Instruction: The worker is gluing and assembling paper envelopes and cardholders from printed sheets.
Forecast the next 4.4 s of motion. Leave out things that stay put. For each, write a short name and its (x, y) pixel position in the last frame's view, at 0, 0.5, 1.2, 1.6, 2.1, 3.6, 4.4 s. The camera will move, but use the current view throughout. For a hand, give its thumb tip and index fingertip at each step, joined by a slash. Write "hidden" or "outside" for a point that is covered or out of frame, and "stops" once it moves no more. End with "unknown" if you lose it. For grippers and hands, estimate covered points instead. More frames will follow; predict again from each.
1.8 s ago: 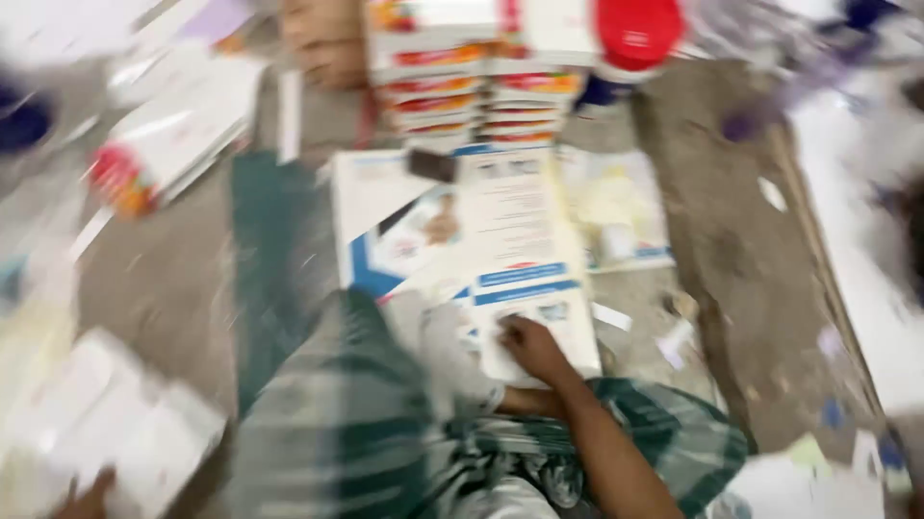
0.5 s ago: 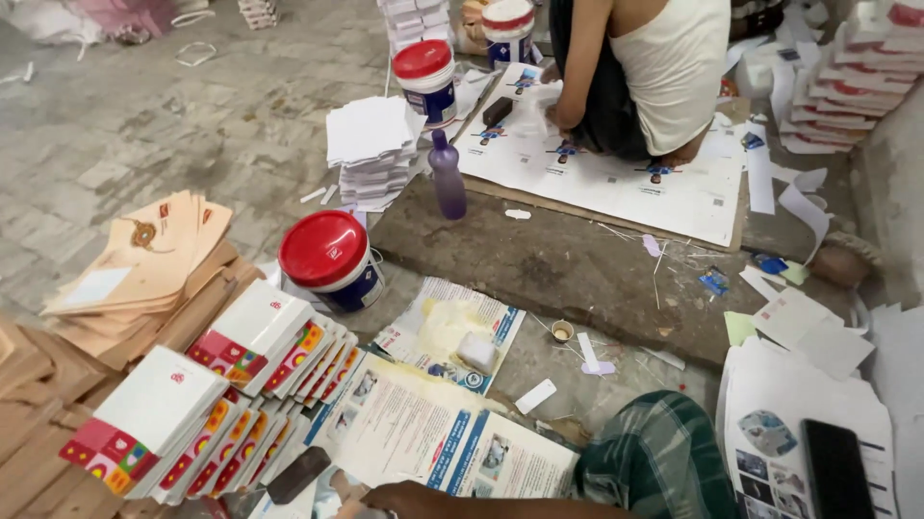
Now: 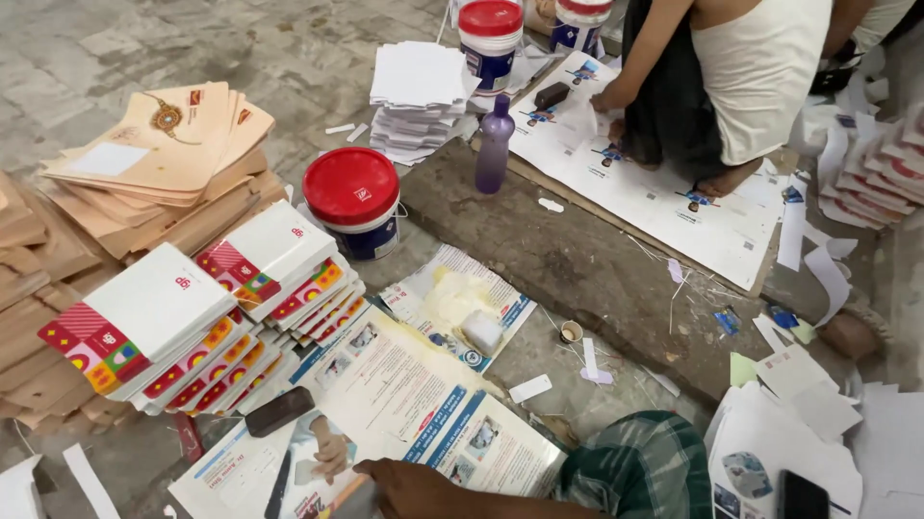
dark rectangular block: (279, 412) (279, 412) (279, 412) (279, 412) (279, 412) (269, 440) (369, 436)
stack of printed envelope blanks: (358, 500) (371, 500) (349, 515) (342, 500) (336, 492) (328, 510) (336, 495)
right hand: (384, 500)/(367, 467) (386, 511)/(370, 476) (394, 505)/(374, 477) (390, 502)/(379, 470) (398, 481)/(391, 463) (269, 442)/(264, 429) (353, 439)/(342, 417)

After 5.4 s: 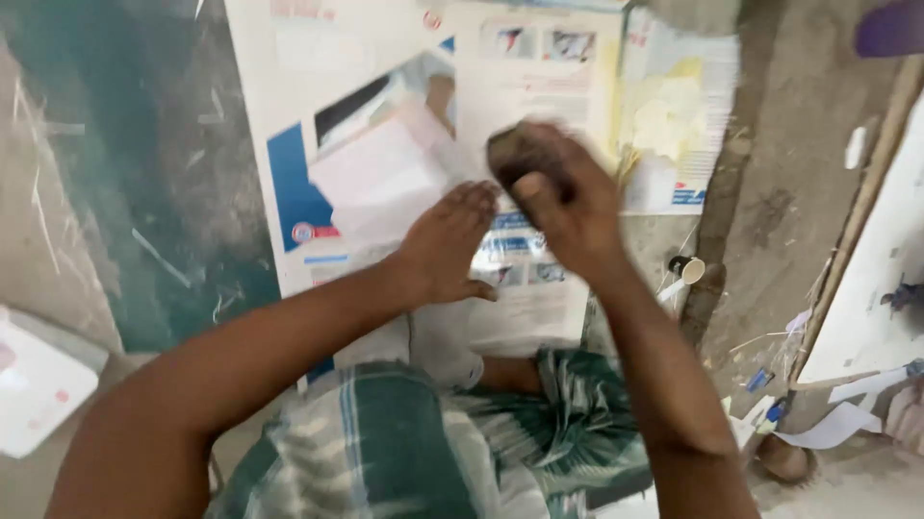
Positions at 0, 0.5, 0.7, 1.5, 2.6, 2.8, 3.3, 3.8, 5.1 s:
dark rectangular block: (523, 164) (365, 86) (422, 33) (429, 49) (429, 49) (429, 49) (429, 49) (429, 49) hidden
white glue applicator pad: (650, 182) (650, 182) (650, 182) (650, 182) (650, 182) (650, 182) (650, 182) (650, 182) (631, 208)
stack of printed envelope blanks: (397, 180) (372, 190) (396, 186) (408, 181) (472, 180) (465, 163) (457, 171) (470, 188) (476, 180)
left hand: (487, 293)/(478, 196) (485, 316)/(473, 227) (458, 302)/(439, 221) (434, 236)/(428, 191) (442, 216)/(460, 194) (441, 215)/(470, 189) (438, 219)/(483, 203) (432, 231)/(487, 207) (463, 245)/(478, 197)
right hand: (514, 184)/(515, 138) (372, 146)/(333, 119) (441, 99)/(433, 42) (468, 187)/(486, 185) (500, 219)/(526, 209) (506, 215)/(541, 203) (537, 206)/(543, 227) (544, 218)/(541, 233) (614, 215)/(647, 193)

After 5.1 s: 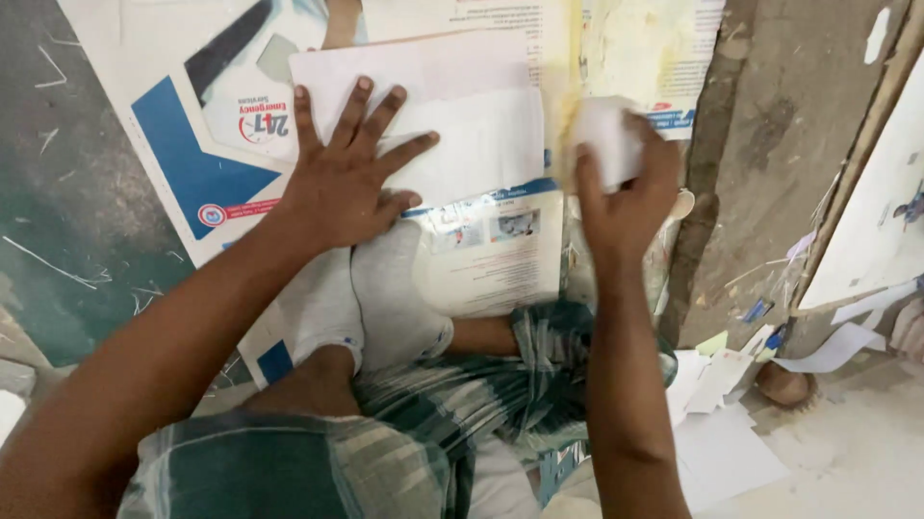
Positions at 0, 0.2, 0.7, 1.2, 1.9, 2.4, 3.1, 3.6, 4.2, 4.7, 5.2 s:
white glue applicator pad: (608, 141) (489, 178) (544, 162) (665, 52) (522, 165) (532, 154) (475, 179) (438, 202) (613, 172) (514, 154) (643, 134)
stack of printed envelope blanks: (419, 123) (417, 124) (416, 130) (422, 115) (415, 130) (411, 134) (410, 135) (409, 131) (417, 135) (415, 136) (454, 146)
left hand: (412, 203)/(424, 143) (419, 204)/(431, 134) (414, 208)/(417, 102) (419, 216)/(420, 113) (412, 211)/(410, 108) (409, 212)/(410, 109) (408, 225)/(404, 121) (399, 228)/(410, 111) (401, 220)/(409, 104) (402, 230)/(404, 108) (418, 129)/(398, 66)
right hand: (586, 152)/(625, 121) (479, 205)/(498, 168) (520, 175)/(553, 145) (650, 76)/(699, 58) (494, 188)/(527, 150) (508, 178)/(538, 146) (500, 225)/(488, 191) (456, 249)/(458, 203) (592, 178)/(612, 159) (504, 184)/(535, 152) (612, 181)/(630, 161)

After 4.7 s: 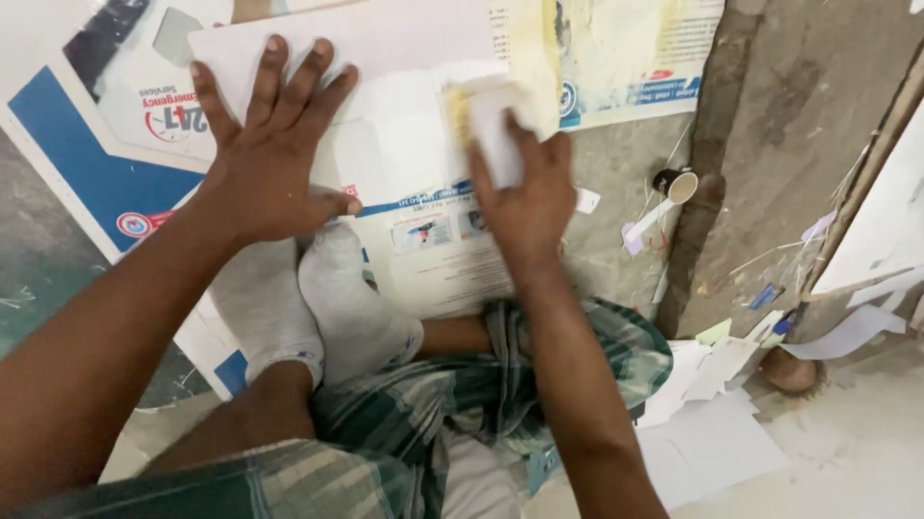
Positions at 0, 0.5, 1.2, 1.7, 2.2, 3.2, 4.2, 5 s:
white glue applicator pad: (489, 127) (637, 107) stops
stack of printed envelope blanks: (358, 108) (409, 119) (449, 109) (459, 117) (475, 129) (492, 145) (499, 182) (397, 233)
stack of printed envelope blanks: hidden hidden (322, 133) outside outside stops
left hand: (354, 216)/(342, 75) (365, 101)/(333, 26) (367, 86)/(347, 30) outside (428, 175)/(447, 141) (430, 197)/(386, 51) (432, 216)/(416, 156) (319, 208)/(351, 194)
right hand: (465, 160)/(497, 121) (589, 151)/(608, 127) (450, 196)/(441, 225) (482, 193)/(475, 231) (467, 200)/(459, 224) (529, 187)/(532, 165) (541, 218)/(540, 197) (509, 219)/(502, 203)

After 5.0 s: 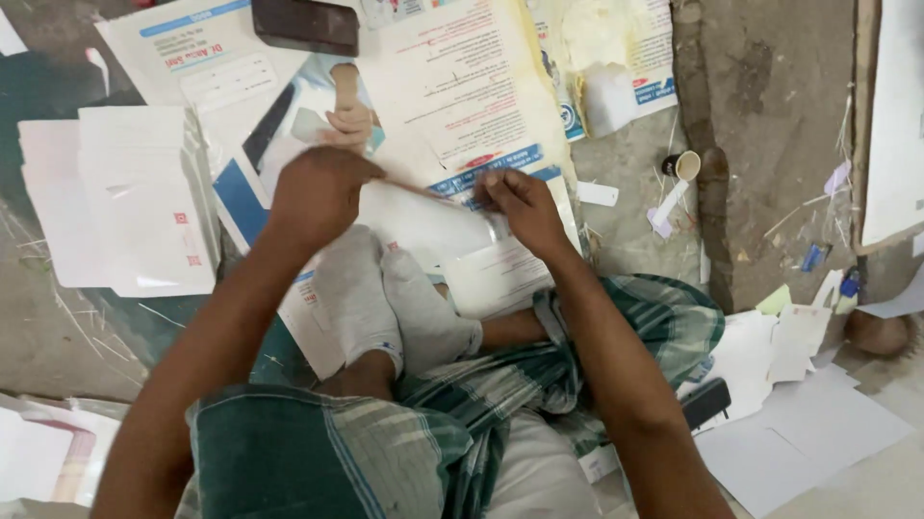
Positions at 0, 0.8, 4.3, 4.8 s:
stack of printed envelope blanks: (419, 216) (389, 191) (395, 174) (395, 167)
right hand: (493, 181)/(489, 174) (476, 207)/(480, 201) (453, 212)/(456, 188) (456, 180)/(445, 169)

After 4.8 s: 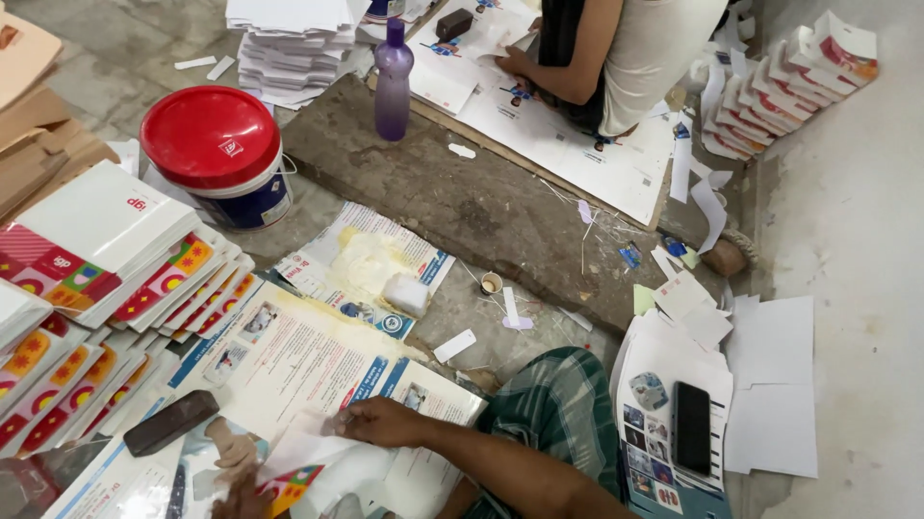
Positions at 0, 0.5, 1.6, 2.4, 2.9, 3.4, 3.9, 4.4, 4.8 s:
stack of printed envelope blanks: (300, 461) (306, 472) (306, 479) (299, 476) (298, 476) (295, 480) (298, 477) (314, 480) (285, 476)
right hand: (340, 434)/(332, 432) (330, 453)/(334, 417) (347, 463)/(347, 444) (354, 445)/(353, 436) (360, 447)/(359, 436) (358, 447)/(347, 441) (367, 448)/(361, 438) (373, 425)/(365, 429) (353, 453)/(353, 447)

